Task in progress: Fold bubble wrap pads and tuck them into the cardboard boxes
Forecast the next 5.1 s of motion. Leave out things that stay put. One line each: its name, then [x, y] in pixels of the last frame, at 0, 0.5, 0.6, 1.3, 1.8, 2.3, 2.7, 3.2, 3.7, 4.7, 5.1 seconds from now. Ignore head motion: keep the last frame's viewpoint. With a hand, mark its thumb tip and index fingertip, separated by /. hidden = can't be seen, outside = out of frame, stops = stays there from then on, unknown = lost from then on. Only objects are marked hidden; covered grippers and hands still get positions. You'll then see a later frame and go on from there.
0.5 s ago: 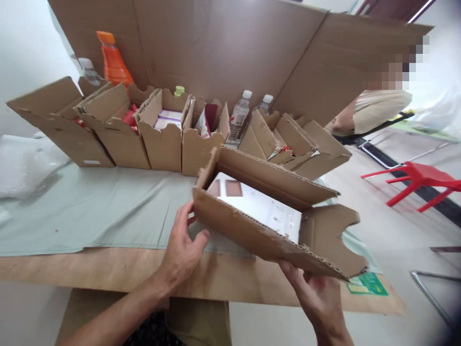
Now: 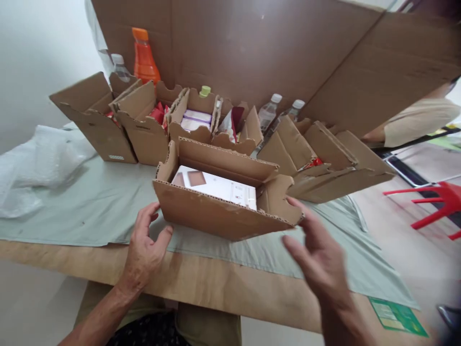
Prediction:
cardboard box holding a white carton: [223, 195] [221, 195] [218, 194] [214, 190] [217, 191] [210, 180] stops
strip of clear bubble wrap: hidden hidden hidden hidden hidden hidden [21, 162] [60, 214] [199, 287] [216, 275] [217, 252]
left hand: [167, 223]/[160, 203] [172, 227]/[167, 199] [172, 228]/[168, 198] [171, 223]/[163, 201] [170, 228]/[156, 202] [131, 219]/[123, 194] [43, 159]/[24, 144] [35, 213]/[45, 204] [167, 278]/[186, 261] [135, 276]/[159, 257] [141, 247]/[149, 249]
right hand: [279, 229]/[284, 199] [235, 206]/[216, 170] [234, 202]/[214, 172] [213, 203]/[205, 179] [250, 239]/[250, 225] [236, 230]/[237, 215] [235, 230]/[234, 218] [233, 228]/[233, 218] [224, 286]/[209, 260] [261, 266]/[259, 261] [287, 262]/[272, 258]

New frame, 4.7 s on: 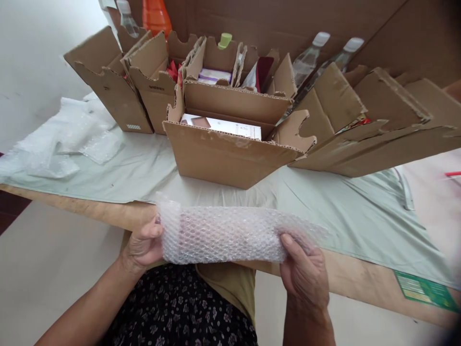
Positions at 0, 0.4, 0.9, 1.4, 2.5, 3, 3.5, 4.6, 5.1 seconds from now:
strip of clear bubble wrap: [234, 234] [235, 216] [235, 214] [231, 215] [305, 267] [283, 248] [292, 222] [280, 221] [274, 221]
left hand: [162, 225]/[181, 215] [165, 206]/[172, 208] [171, 202]/[182, 197] [180, 196]/[184, 183] [264, 223]/[273, 220] [284, 271]/[291, 269] [264, 248]/[276, 221] [255, 238]/[260, 228] [256, 231]/[261, 218]
right hand: [281, 231]/[279, 228] [310, 231]/[293, 226] [318, 240]/[310, 228] [285, 239]/[283, 224] [339, 297]/[335, 290] [268, 321]/[251, 327] [310, 277]/[295, 245] [279, 266]/[277, 254] [280, 264]/[284, 250]

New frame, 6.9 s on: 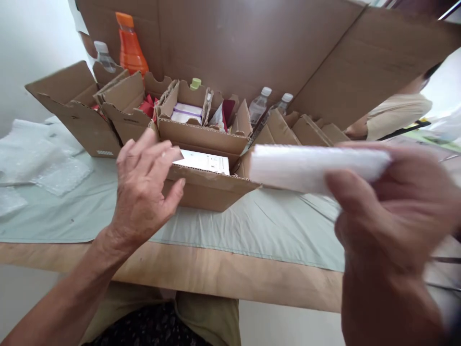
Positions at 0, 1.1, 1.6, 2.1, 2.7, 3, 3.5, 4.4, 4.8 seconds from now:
cardboard box holding a white carton: [205, 169] [204, 172] [208, 174] [146, 214] [253, 211] [301, 233] [292, 212] [285, 187] [285, 186]
strip of clear bubble wrap: [313, 168] [242, 183] [241, 178] [241, 178] [241, 178] [241, 178] hidden hidden hidden
left hand: [182, 183]/[189, 156] [182, 186]/[196, 182] [173, 187]/[163, 158] [135, 267]/[116, 229] [207, 252]/[186, 210] [237, 247]/[234, 207] [253, 252]/[251, 213] [249, 232]/[268, 206] [247, 231]/[268, 208]
right hand: [309, 156]/[311, 143] [255, 180]/[253, 185] [243, 202]/[248, 187] [221, 245]/[222, 221] [276, 248]/[283, 232] [309, 276]/[329, 264] [289, 265]/[294, 255] [276, 233]/[281, 237] [276, 235]/[279, 237]

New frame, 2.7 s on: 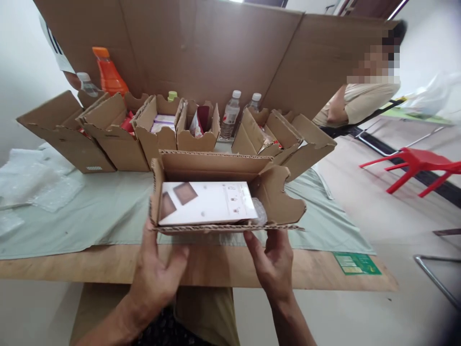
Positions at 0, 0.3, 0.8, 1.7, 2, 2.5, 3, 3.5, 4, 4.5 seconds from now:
cardboard box holding a white carton: [220, 197] [265, 213] [265, 198] [260, 179] [261, 180] [244, 157] [240, 145] [230, 124] stops
cardboard box holding a red and white pouch: [197, 128] [197, 128] [197, 128] [197, 128] [197, 128] [197, 128] [197, 128] [197, 128] [197, 165] [244, 221]
left hand: [184, 240]/[162, 205] [214, 233]/[206, 197] [235, 239]/[229, 203] [230, 220]/[239, 193] [228, 220]/[238, 194] [209, 201]/[211, 184] [210, 208]/[217, 194] [211, 208]/[217, 200] [163, 197]/[156, 181] [178, 232]/[171, 205]
right hand: [246, 228]/[254, 214] [281, 250]/[298, 237] [270, 246]/[277, 237] [258, 219]/[265, 223] [257, 221]/[263, 223] [243, 191]/[248, 202] [226, 188]/[225, 172] [209, 147]/[207, 124] [227, 200]/[218, 199] [271, 270]/[270, 252]

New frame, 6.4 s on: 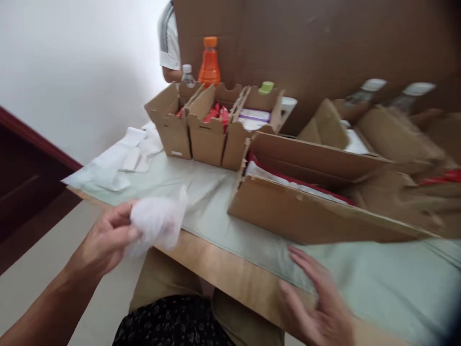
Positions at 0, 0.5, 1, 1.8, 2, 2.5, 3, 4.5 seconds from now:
strip of clear bubble wrap: [157, 221] [262, 301] [280, 307] [285, 286] [262, 261] [252, 254] [252, 255] [244, 309]
left hand: [151, 225]/[150, 219] [207, 236]/[208, 232] [264, 282]/[280, 249] [201, 243]/[196, 250] [190, 232]/[187, 224] [221, 259]/[229, 236] [234, 273]/[241, 245] [179, 227]/[190, 231]
right hand: [287, 285]/[294, 259] [284, 307]/[281, 307] [288, 309]/[285, 321] [370, 312]/[357, 300] [370, 278]/[366, 267] [284, 287]/[283, 262] [281, 287]/[282, 259] outside/[306, 327]

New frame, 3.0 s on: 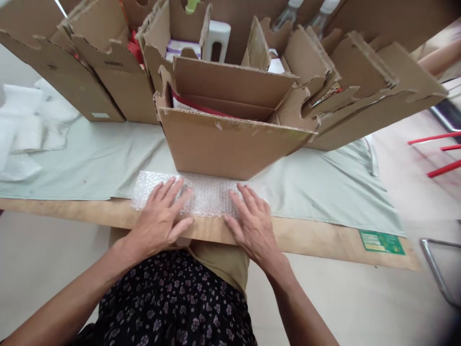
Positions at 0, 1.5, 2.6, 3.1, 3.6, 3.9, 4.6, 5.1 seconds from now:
strip of clear bubble wrap: [202, 196] [197, 236] [130, 188] [139, 186] [133, 196] [131, 194] [133, 206] [133, 204]
left hand: [189, 215]/[192, 191] [117, 192]/[134, 192] [93, 195]/[132, 176] [131, 200]/[123, 177] [130, 223]/[132, 212] [124, 220]/[124, 205] [119, 219]/[117, 205] [122, 218]/[123, 205]
right hand: [227, 211]/[227, 191] [246, 254]/[245, 230] [162, 212]/[157, 193] [157, 226]/[147, 211] [155, 215]/[155, 204] [155, 226]/[147, 214] [151, 228]/[139, 212] [149, 224]/[135, 207]

